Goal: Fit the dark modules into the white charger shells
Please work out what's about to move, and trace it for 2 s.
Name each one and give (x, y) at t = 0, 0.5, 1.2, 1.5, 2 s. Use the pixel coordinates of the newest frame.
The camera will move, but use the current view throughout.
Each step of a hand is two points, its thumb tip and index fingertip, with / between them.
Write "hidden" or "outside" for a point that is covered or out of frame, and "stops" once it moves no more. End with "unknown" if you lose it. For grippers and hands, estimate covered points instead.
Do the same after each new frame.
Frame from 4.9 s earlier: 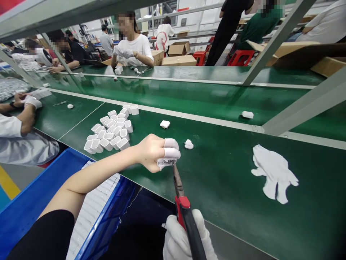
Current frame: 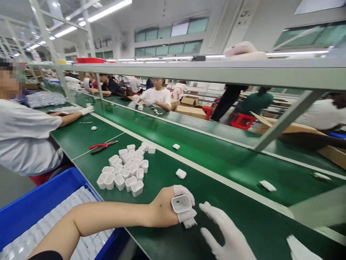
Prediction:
white charger shell: (181, 204) (199, 203) (190, 193) (187, 189) (187, 189)
white insert with dark module: (189, 222) (198, 220) (208, 217) (211, 222) (207, 221)
left hand: (195, 216)/(192, 206) (204, 212)/(205, 199) (204, 227)/(218, 204) (210, 234)/(214, 211) (210, 238)/(212, 209)
right hand: (204, 226)/(199, 208) (191, 222)/(193, 218) (208, 221)/(197, 209) (218, 216)/(212, 228) (216, 218)/(209, 231)

